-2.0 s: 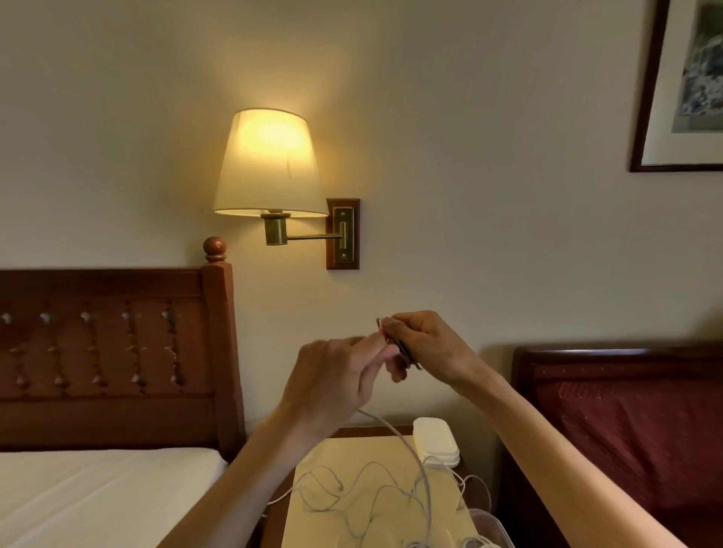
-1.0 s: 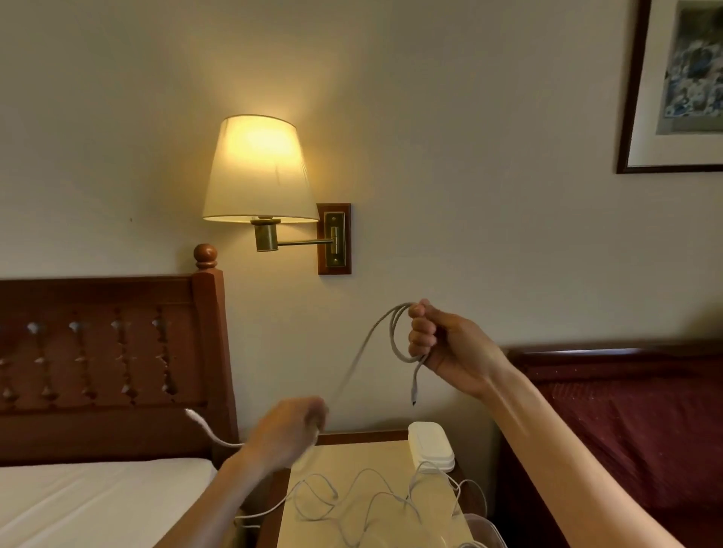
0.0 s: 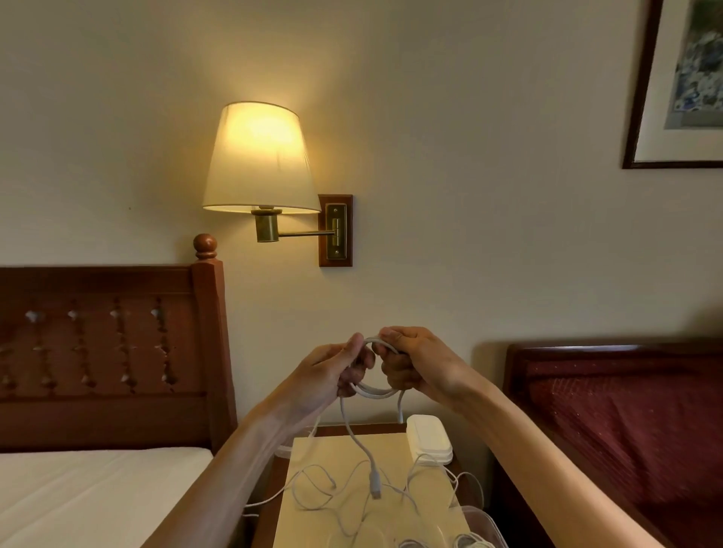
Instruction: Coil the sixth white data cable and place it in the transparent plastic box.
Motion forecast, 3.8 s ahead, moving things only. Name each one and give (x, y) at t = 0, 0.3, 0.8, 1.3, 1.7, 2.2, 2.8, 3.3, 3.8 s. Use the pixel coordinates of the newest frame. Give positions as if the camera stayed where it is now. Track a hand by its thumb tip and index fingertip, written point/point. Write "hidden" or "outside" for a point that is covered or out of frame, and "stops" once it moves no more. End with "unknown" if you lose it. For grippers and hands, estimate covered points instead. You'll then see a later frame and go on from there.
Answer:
white data cable: (375, 373) (357, 361) (362, 353) (349, 348) (362, 353) (394, 350) (370, 350) (382, 325) (370, 336)
left hand: (363, 333)/(368, 368) (341, 322)/(339, 361) (345, 321)/(352, 356) (326, 313)/(333, 347) (345, 322)/(362, 357) (302, 387)/(312, 390) (348, 337)/(363, 343) (365, 359)/(377, 391) (402, 365)/(388, 343)
right hand: (382, 328)/(381, 356) (383, 352)/(377, 360) (389, 332)/(387, 335) (372, 374)/(373, 330) (383, 339)/(368, 358) (413, 323)/(405, 337) (391, 328)/(391, 341) (415, 309)/(401, 323) (402, 318)/(388, 337)

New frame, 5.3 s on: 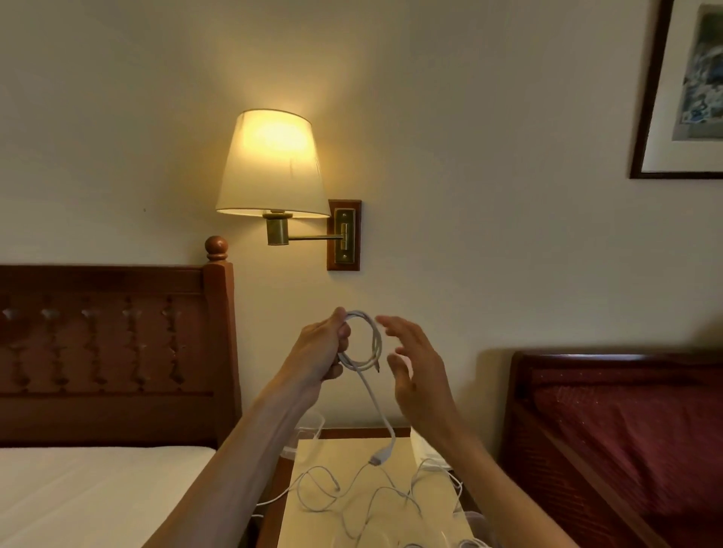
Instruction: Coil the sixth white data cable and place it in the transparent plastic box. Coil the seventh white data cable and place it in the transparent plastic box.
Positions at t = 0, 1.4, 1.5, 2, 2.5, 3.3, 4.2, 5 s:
white data cable: (360, 342) (368, 376) (366, 389) outside outside hidden outside outside
transparent plastic box: (306, 428) (306, 428) (306, 428) (306, 428) (306, 428) (306, 428) (279, 438) (293, 540)
left hand: (342, 308)/(347, 337) (347, 345)/(361, 375) (335, 359)/(369, 385) outside outside outside outside/(289, 537) (276, 545)/(278, 546)
right hand: (388, 355)/(375, 323) (385, 361)/(368, 353) (386, 376)/(369, 368) outside outside (312, 528)/(312, 516) (293, 474)/(293, 473) outside/(306, 537)

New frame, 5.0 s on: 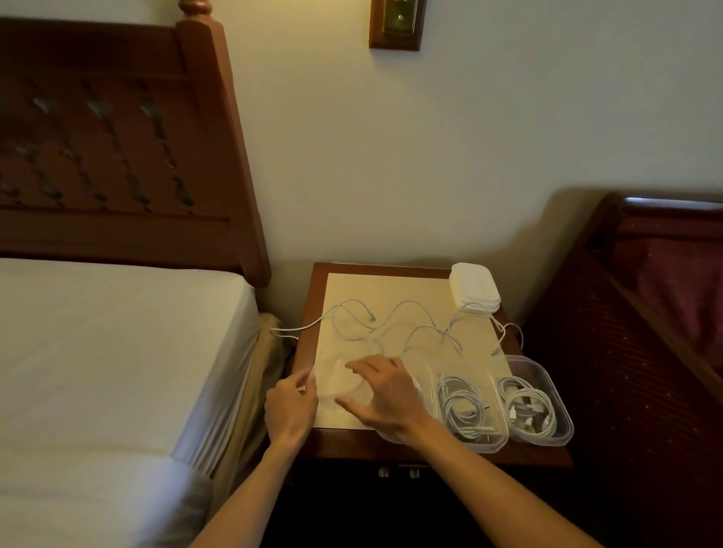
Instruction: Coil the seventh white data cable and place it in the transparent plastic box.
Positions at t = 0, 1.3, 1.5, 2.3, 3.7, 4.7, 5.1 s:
white data cable: (371, 339) (466, 95) (456, 168) hidden hidden hidden hidden
left hand: (315, 370)/(316, 370) (379, 67)/(391, 61) (318, 151)/(341, 125) outside (598, 188)/(504, 246) (445, 15)/(438, 84) outside/(637, 155)
right hand: (338, 394)/(346, 368) (456, 230)/(449, 243) (515, 167)/(494, 185) outside outside outside outside/(605, 4)

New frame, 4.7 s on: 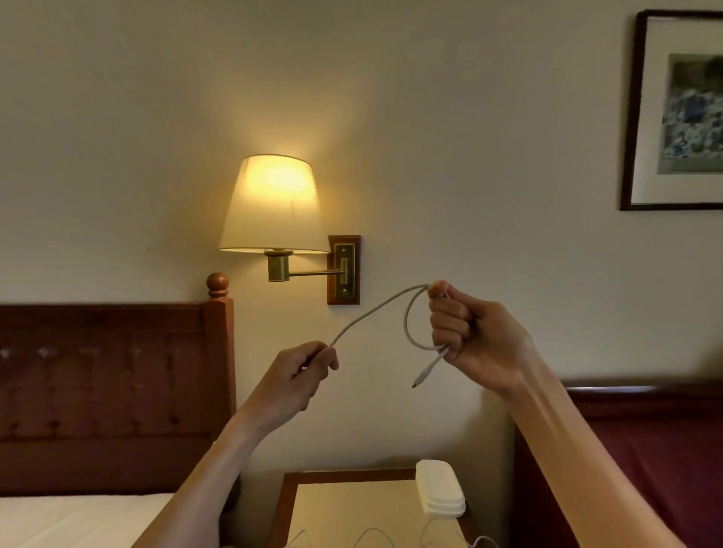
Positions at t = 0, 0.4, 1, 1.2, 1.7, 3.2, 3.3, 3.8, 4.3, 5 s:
white data cable: (409, 311) (407, 362) (389, 371) (410, 352) (401, 389) (383, 363) (380, 358) (383, 334) (366, 377) (369, 382)
left hand: (333, 349)/(335, 371) (410, 388)/(393, 414) (362, 336)/(350, 354) (330, 360)/(326, 377) (394, 390)/(388, 398) (364, 342)/(386, 388) (387, 373)/(393, 391) (390, 428)/(406, 480) (361, 327)/(370, 361) (350, 346)/(363, 379)
right hand: (439, 291)/(442, 293) (399, 323)/(384, 352) (402, 340)/(410, 354) (426, 327)/(435, 331) (387, 353)/(381, 383) (401, 339)/(407, 351) (402, 334)/(406, 346) (400, 301)/(398, 318) (379, 327)/(377, 354) (396, 350)/(391, 356)

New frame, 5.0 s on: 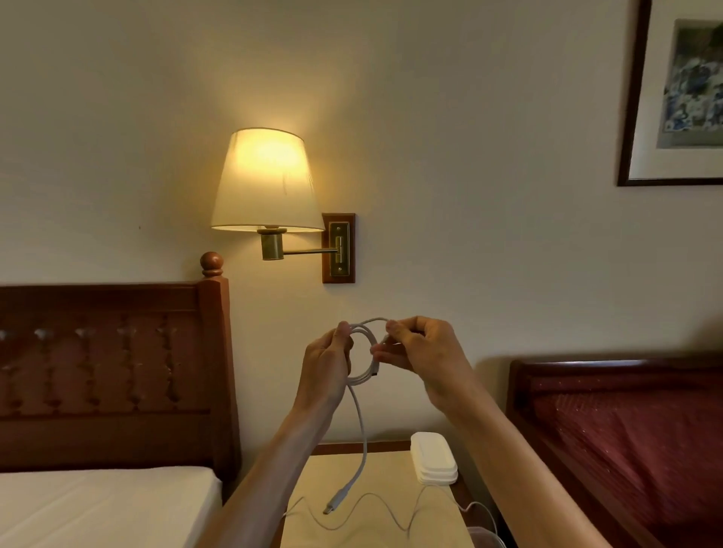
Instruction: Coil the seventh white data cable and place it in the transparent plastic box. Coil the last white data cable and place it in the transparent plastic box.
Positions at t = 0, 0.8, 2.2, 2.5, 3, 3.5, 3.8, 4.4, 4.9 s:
white data cable: (361, 355) (357, 348) (375, 383) (376, 375) (363, 422) outside outside outside outside
white data cable: (375, 495) (375, 495) (375, 495) (375, 495) (375, 495) (375, 495) (375, 495) (375, 495) (324, 462)
left hand: (343, 320)/(355, 352) (333, 319)/(343, 342) (359, 355)/(361, 379) (337, 329)/(358, 332) (345, 388)/(351, 389) outside outside outside outside
right hand: (389, 323)/(383, 330) (374, 364)/(379, 341) (394, 362)/(371, 363) (401, 361)/(382, 356) (386, 404)/(367, 400) outside outside (294, 521)/(302, 527) (319, 471)/(310, 467)

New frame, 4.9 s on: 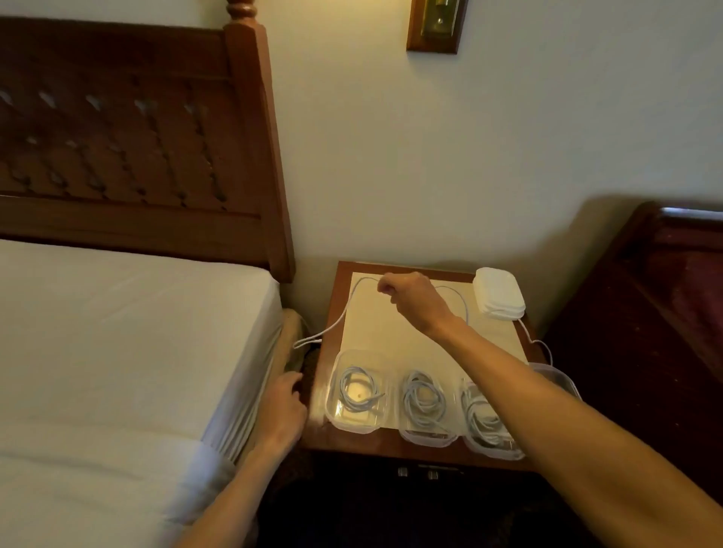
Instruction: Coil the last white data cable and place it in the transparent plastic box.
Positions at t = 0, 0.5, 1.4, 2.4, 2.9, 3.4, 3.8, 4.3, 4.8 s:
white data cable: (390, 281) (446, 163) outside (509, 85) (535, 99) (527, 128) (608, 217) (581, 171) (648, 82)
left hand: (297, 390)/(304, 372) (441, 151)/(453, 149) unknown
right hand: (391, 291)/(379, 286) (464, 166)/(468, 145) outside (698, 110)/(699, 165) (705, 89)/outside outside (652, 78)/(585, 162) outside outside

